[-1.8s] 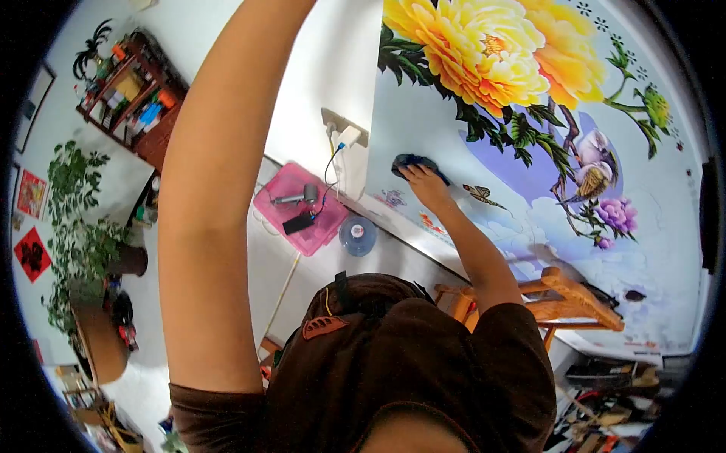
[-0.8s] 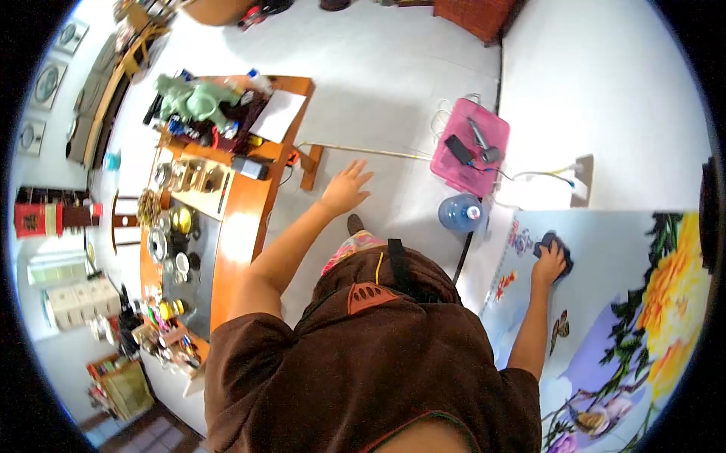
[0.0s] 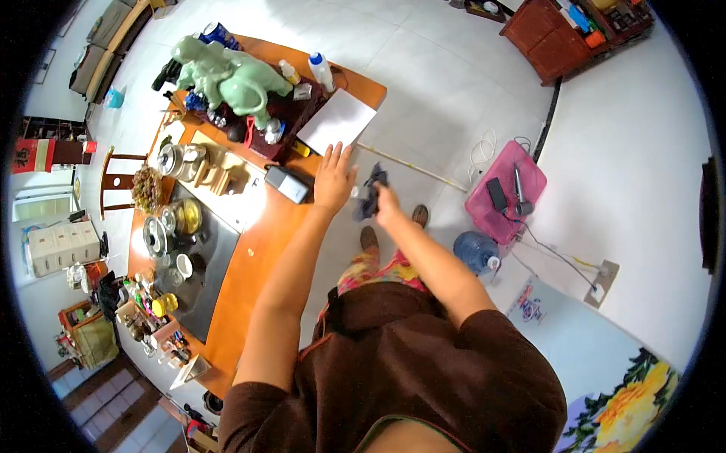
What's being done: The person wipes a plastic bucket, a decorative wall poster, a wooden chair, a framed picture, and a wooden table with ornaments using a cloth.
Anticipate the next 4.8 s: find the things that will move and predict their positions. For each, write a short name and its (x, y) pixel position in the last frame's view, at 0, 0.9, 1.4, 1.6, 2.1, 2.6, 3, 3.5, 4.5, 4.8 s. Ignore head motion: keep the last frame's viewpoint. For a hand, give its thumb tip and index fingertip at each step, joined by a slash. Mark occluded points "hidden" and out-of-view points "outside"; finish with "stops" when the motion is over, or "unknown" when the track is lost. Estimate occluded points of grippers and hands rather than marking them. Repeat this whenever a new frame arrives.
dark grey-blue cloth: (371, 193) (368, 75) (376, 79) (369, 77) (391, 90) (399, 88) (344, 44) (299, 49) (270, 42) (265, 43)
left hand: (355, 168)/(347, 147) (360, 153)/(343, 131) (360, 155)/(343, 133) (359, 155)/(342, 133) (358, 149)/(341, 130) (360, 127)/(349, 115) (370, 88)/(354, 81) (370, 85)/(350, 84) (356, 82)/(341, 84) (356, 85)/(342, 88)
right hand: (374, 180)/(373, 178) (368, 75)/(366, 74) (376, 79)/(372, 81) (367, 77)/(365, 82) (388, 91)/(387, 87) (394, 81)/(394, 87) (342, 41)/(338, 43) (309, 55)/(292, 55) (279, 49)/(265, 39) (271, 50)/(260, 38)

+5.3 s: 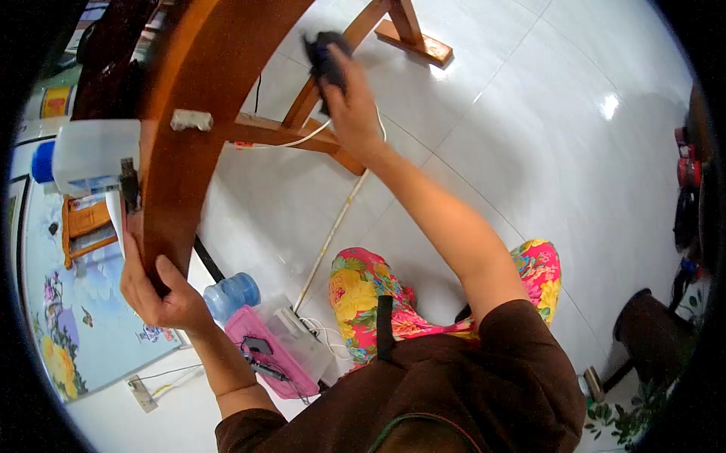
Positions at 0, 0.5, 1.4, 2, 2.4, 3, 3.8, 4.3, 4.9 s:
dark grey-blue cloth: (327, 63) (231, 115) (351, 20) (333, 66) (378, 9) outside hidden (26, 202) (64, 54)
left hand: (156, 252)/(133, 233) (121, 287)/(96, 277) (120, 285)/(93, 273) (122, 280)/(97, 272) (123, 277)/(95, 268) (121, 290)/(83, 278) (122, 318)/(78, 308) (88, 396)/(62, 314) (91, 406)/(76, 322)
right hand: (325, 83)/(334, 46) (233, 135)/(223, 104) (352, 42)/(332, 29) (321, 82)/(324, 50) (363, 21)/outside (299, 28)/outside unknown

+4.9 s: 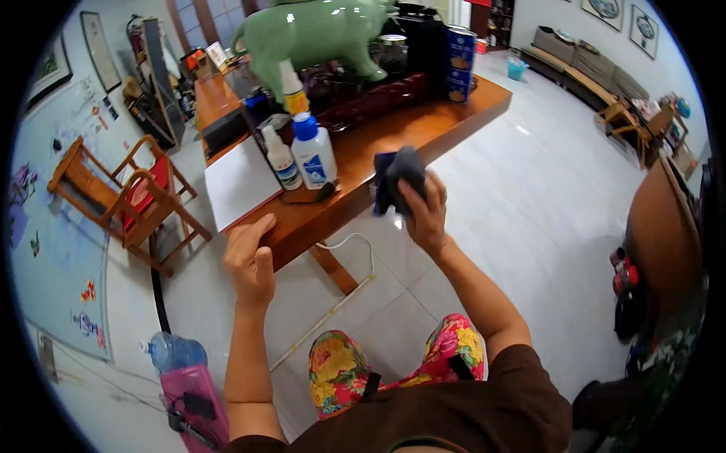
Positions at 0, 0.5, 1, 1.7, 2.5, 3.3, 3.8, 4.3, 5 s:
dark grey-blue cloth: (398, 178) (440, 117) (450, 109) (412, 147) (440, 88) outside outside outside outside
green ceramic rider figurine: outside outside outside outside outside outside outside (149, 23) outside
left hand: (266, 246)/(271, 218) (270, 247)/(274, 222) (274, 239)/(266, 217) (281, 229)/(271, 210) outside outside outside/(148, 3) (144, 7)/(140, 25) outside
right hand: (401, 201)/(391, 184) (439, 122)/(435, 114) (451, 129)/(450, 109) (422, 161)/(418, 135) (457, 69)/(451, 68) outside (336, 2)/outside (256, 7)/outside (339, 1)/outside

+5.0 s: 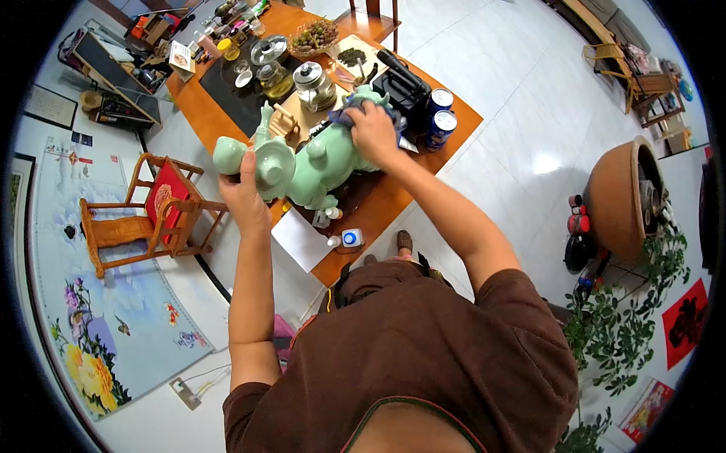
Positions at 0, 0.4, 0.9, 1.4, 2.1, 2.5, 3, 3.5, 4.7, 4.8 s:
dark grey-blue cloth: (368, 111) (372, 102) (372, 127) (370, 105) (368, 129) (407, 186) (469, 142) (472, 121) (401, 180) (409, 179)
green ceramic rider figurine: (259, 162) (294, 124) (314, 132) (311, 140) stops
stack of blue drink cans: (440, 129) (440, 129) (440, 129) (440, 129) (440, 129) (440, 129) (440, 129) (435, 134) (378, 209) (374, 211)
left hand: (248, 153)/(239, 148) (295, 114)/(282, 110) (327, 134)/(304, 123) (323, 143)/(299, 126) (313, 159)/(282, 138) (294, 198)/(258, 174) (405, 214)/(400, 186) (445, 155)/(420, 144) (394, 208)/(378, 207) (392, 208)/(373, 209)
right hand: (356, 126)/(349, 112) (365, 111)/(358, 98) (374, 148)/(369, 123) (370, 120)/(363, 105) (362, 150)/(362, 122) (407, 199)/(409, 175) (465, 144)/(476, 131) (469, 127)/(466, 116) (412, 195)/(396, 180) (415, 191)/(399, 180)

